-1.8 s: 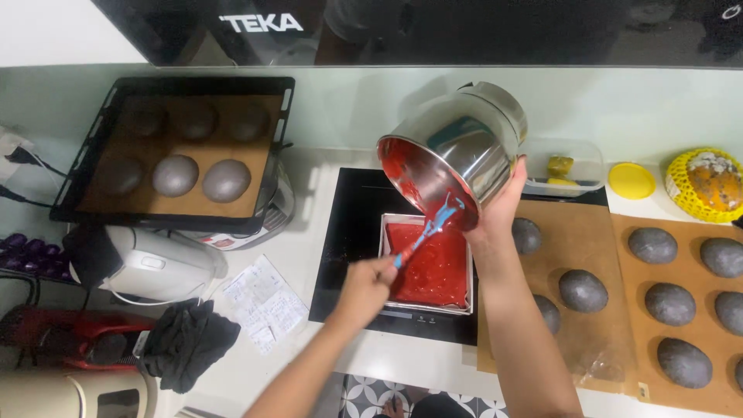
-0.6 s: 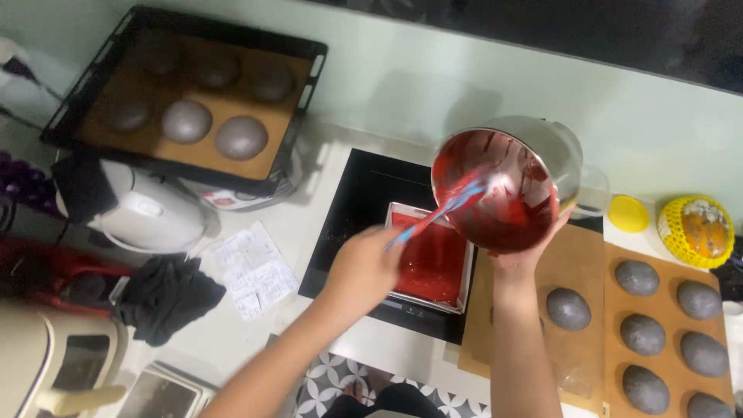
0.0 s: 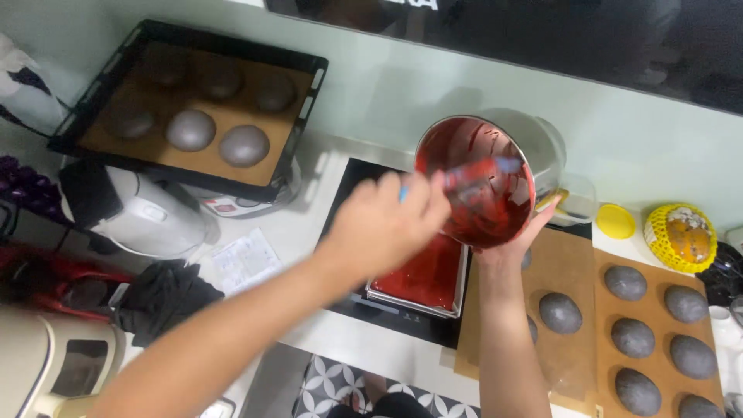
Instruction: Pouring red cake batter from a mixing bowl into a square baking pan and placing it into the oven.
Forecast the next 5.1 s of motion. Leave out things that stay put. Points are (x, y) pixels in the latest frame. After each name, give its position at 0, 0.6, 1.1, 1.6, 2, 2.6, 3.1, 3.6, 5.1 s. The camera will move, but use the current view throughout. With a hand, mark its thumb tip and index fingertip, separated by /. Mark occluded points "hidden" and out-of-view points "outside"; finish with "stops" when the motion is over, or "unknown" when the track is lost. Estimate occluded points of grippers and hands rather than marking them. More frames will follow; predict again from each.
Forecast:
stainless steel mixing bowl: (488, 178) (480, 176) (480, 175) (469, 183) (461, 184) (459, 187) (489, 178) (454, 184) (472, 185)
blue spatula: (462, 176) (435, 170) (448, 203) (459, 230) (405, 200) (432, 235) (434, 255) (410, 207) (431, 240)
left hand: (418, 206)/(433, 179) (414, 175)/(411, 168) (457, 196)/(454, 188) (435, 271)/(444, 252) (390, 226)/(395, 224) (408, 272)/(410, 268) (387, 308)/(400, 278) (372, 231)/(372, 227) (390, 277)/(400, 261)
right hand: (559, 202)/(514, 164) (531, 189)/(503, 161) (498, 191)/(475, 170) (509, 193)/(470, 166) (545, 187)/(497, 164) (531, 200)/(478, 178) (561, 202)/(518, 163) (534, 186)/(485, 165) (530, 207)/(498, 175)

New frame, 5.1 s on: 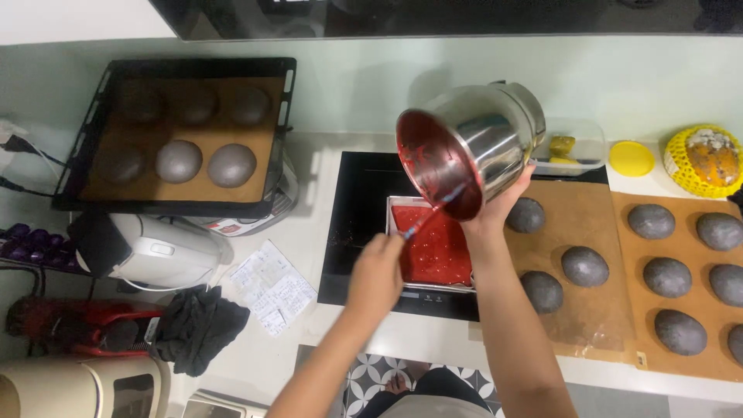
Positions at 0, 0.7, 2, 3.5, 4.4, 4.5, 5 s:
stainless steel mixing bowl: (468, 147) (464, 153) (487, 157) (495, 151) (494, 152) (492, 149) (500, 137)
blue spatula: (430, 214) (424, 222) (424, 231) (439, 248) (401, 181) (409, 199) (433, 243)
left hand: (392, 257)/(400, 240) (390, 246)/(387, 253) (394, 250)/(397, 247) (414, 277)/(412, 282) (366, 225)/(369, 203) (374, 227)/(376, 219) (400, 268)/(399, 264)
right hand: (533, 162)/(494, 133) (535, 164)/(499, 139) (558, 177)/(518, 146) (565, 172)/(525, 133) (569, 170)/(527, 132) (571, 168)/(523, 133) (574, 157)/(534, 129)

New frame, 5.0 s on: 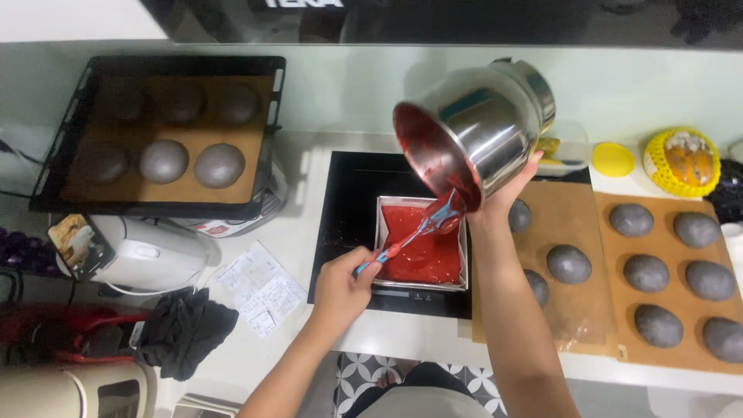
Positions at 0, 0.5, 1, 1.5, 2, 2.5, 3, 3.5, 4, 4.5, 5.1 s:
stainless steel mixing bowl: (472, 135) (501, 155) (527, 199) hidden hidden hidden hidden outside outside outside outside
blue spatula: (409, 238) (410, 255) (455, 296) outside hidden hidden hidden outside outside outside outside
left hand: (376, 264)/(376, 260) (366, 287)/(373, 264) (392, 241)/(394, 245) (540, 275)/(518, 264) outside outside outside outside outside outside outside
right hand: (541, 153)/(504, 127) (557, 164)/(518, 127) (556, 173)/(516, 141) (708, 273)/(681, 229) outside outside outside outside outside outside outside

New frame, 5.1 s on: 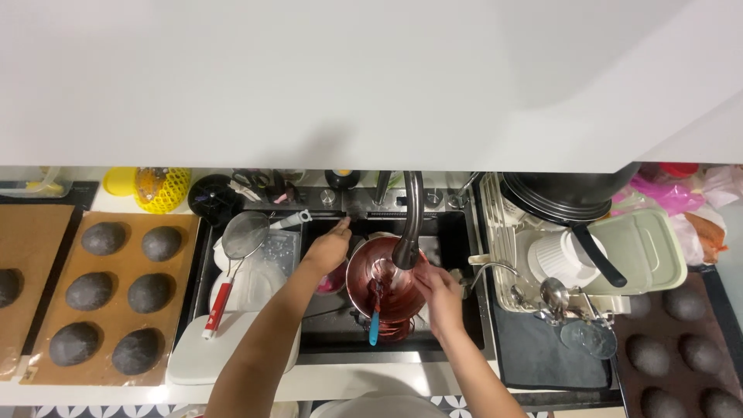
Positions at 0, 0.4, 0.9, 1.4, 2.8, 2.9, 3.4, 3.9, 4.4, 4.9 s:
left hand: (343, 244)/(347, 234) (384, 253)/(381, 251) (403, 255)/(386, 250) (393, 254)/(385, 253) (386, 268)/(377, 236) (380, 274)/(381, 248) (366, 284)/(367, 259) (360, 266)/(360, 256) (388, 272)/(386, 270) (324, 216)/(327, 222)
right hand: (433, 269)/(422, 265) (390, 226)/(380, 223) (416, 227)/(397, 220) (411, 225)/(391, 224) (396, 218)/(378, 227) (397, 219)/(379, 228) (361, 240)/(353, 245) (384, 230)/(376, 240) (384, 256)/(383, 254) (403, 271)/(394, 263)

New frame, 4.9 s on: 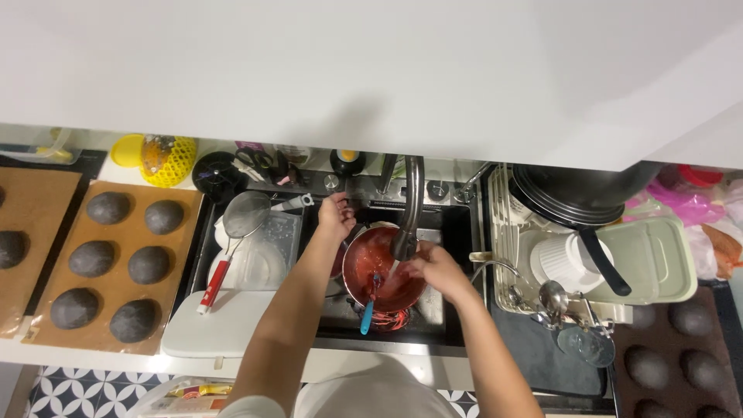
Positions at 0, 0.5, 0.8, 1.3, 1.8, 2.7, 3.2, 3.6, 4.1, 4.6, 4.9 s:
left hand: (343, 192)/(345, 199) (362, 187)/(364, 202) (371, 214)/(361, 212) (341, 266)/(336, 263) outside outside outside unknown
right hand: (414, 257)/(406, 248) (429, 218)/(426, 212) (427, 222)/(433, 205) (418, 236)/(421, 219) unknown

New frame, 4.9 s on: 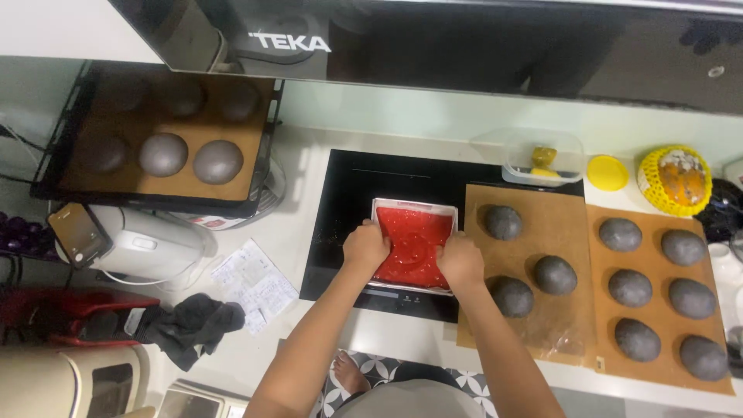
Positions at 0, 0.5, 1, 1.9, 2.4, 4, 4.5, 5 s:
lined square baking pan: (413, 245) (383, 263) (369, 273) (301, 378) outside outside outside outside
left hand: (386, 236)/(371, 232) (336, 267)/(334, 265) (334, 279)/(326, 280) (279, 414)/outside outside outside outside outside
right hand: (439, 245)/(455, 247) (426, 251)/(434, 251) (410, 265)/(417, 263) (355, 322)/(362, 315) outside outside unknown

